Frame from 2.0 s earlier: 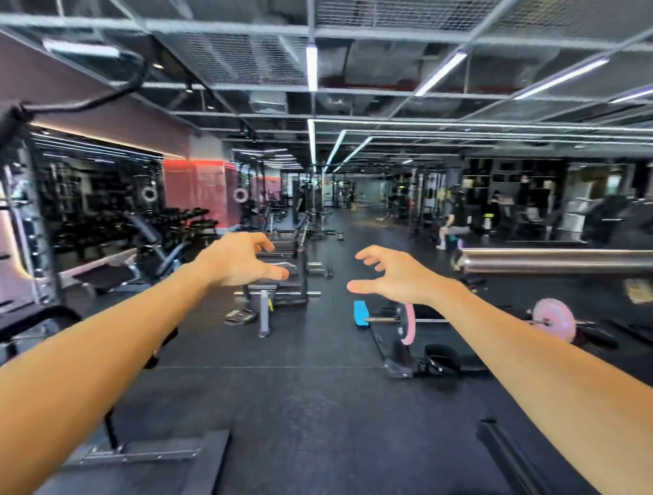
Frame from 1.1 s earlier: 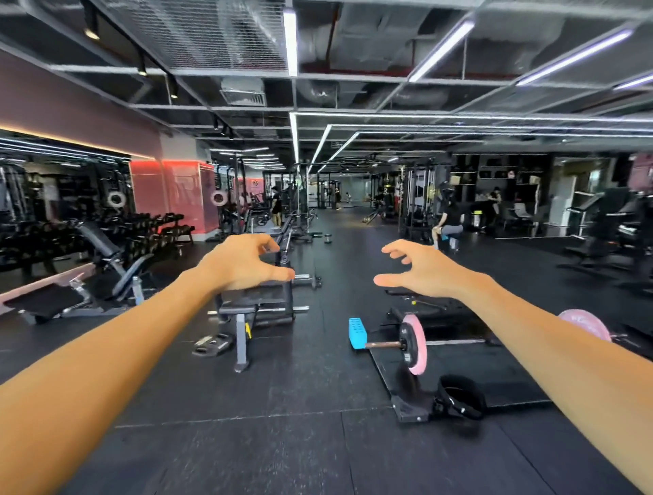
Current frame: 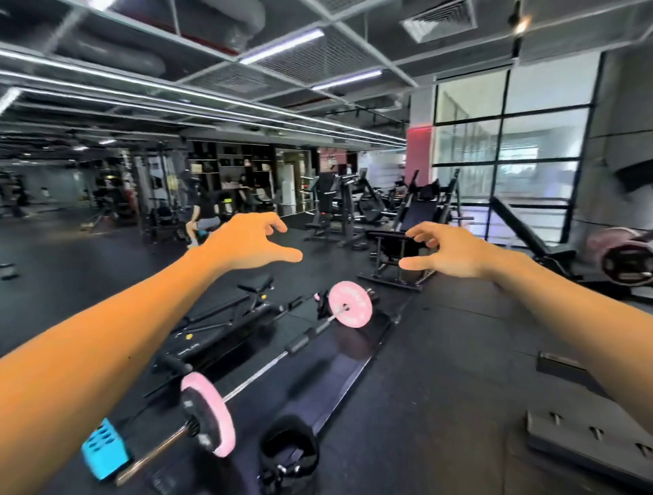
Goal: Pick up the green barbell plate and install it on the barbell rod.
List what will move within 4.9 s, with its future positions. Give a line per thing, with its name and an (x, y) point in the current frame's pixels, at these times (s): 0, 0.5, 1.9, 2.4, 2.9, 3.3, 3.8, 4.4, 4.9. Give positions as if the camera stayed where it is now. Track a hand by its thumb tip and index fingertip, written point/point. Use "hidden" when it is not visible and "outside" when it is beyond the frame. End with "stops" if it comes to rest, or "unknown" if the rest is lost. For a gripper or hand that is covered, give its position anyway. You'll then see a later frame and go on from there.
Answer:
left hand: (309, 250)/(297, 228) (409, 222)/(403, 210) outside outside outside outside outside outside outside
right hand: (402, 260)/(406, 235) (475, 233)/(487, 220) outside outside outside outside outside outside outside

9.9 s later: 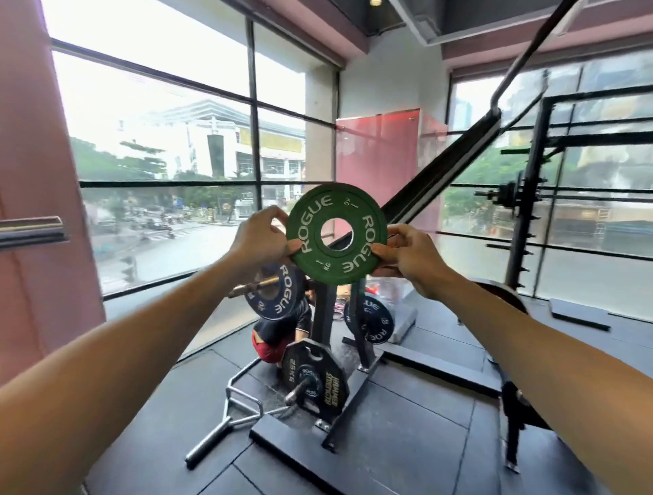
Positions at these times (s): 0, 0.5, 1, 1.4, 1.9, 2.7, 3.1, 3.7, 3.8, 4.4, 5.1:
green Rogue barbell plate: (337, 234) (269, 213) (200, 201) (168, 196) (122, 195) outside outside outside outside outside outside
left hand: (300, 246)/(291, 228) (237, 222)/(232, 212) (179, 207)/(173, 200) (152, 201)/(147, 195) (105, 197)/(102, 191) outside outside outside outside outside outside
right hand: (373, 249)/(376, 239) (287, 222)/(290, 215) (219, 207)/(220, 202) (186, 202)/(186, 197) (140, 199)/(140, 195) (31, 192)/(28, 188) outside outside outside outside outside

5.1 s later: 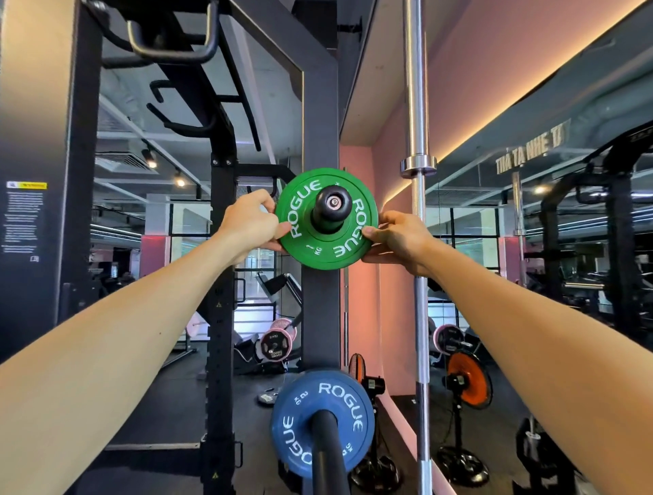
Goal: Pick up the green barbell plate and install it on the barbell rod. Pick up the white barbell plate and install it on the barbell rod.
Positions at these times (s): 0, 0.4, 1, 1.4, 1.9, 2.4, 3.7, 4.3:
left hand: (283, 226)/(274, 218) (283, 229)/(275, 219) (296, 311)/(283, 293) (232, 383)/(219, 350) outside unknown
right hand: (363, 233)/(362, 228) (360, 237)/(355, 236) (348, 323)/(355, 303) (311, 390)/(317, 341) outside unknown

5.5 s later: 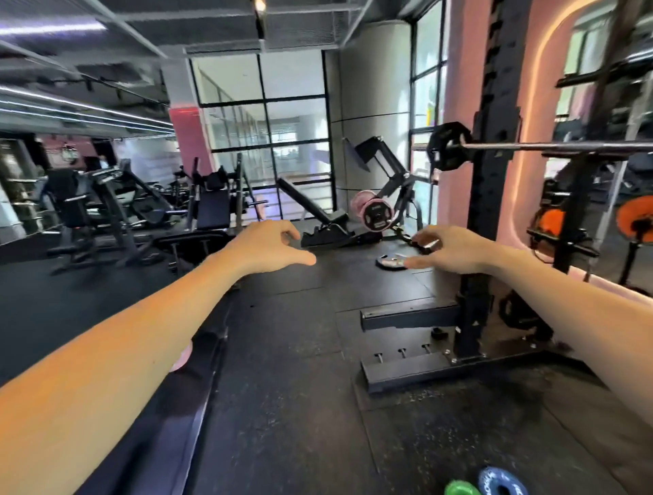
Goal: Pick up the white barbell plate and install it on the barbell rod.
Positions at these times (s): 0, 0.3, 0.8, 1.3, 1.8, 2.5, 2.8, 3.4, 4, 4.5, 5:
left hand: (320, 255)/(305, 237) (372, 221)/(363, 209) (436, 210)/(436, 202) (543, 245)/(549, 238) (624, 308)/(638, 304) (580, 489)/(598, 491) outside outside (589, 491)/(593, 491) outside outside
right hand: (402, 262)/(409, 241) (438, 230)/(450, 218) (491, 232)/(512, 226) (610, 283)/(649, 287) outside outside outside outside outside outside outside

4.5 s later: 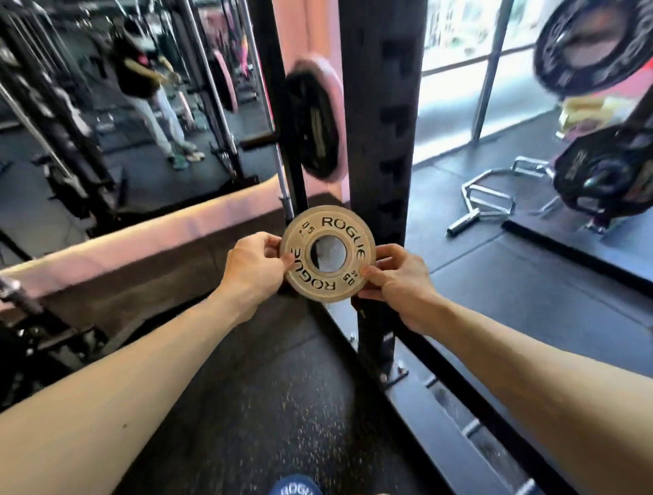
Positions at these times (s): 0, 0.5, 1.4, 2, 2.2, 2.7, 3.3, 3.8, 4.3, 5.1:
white Rogue barbell plate: (328, 253) outside hidden hidden hidden hidden hidden outside outside outside
left hand: (292, 243)/(290, 240) outside unknown
right hand: (361, 256)/(363, 251) outside unknown

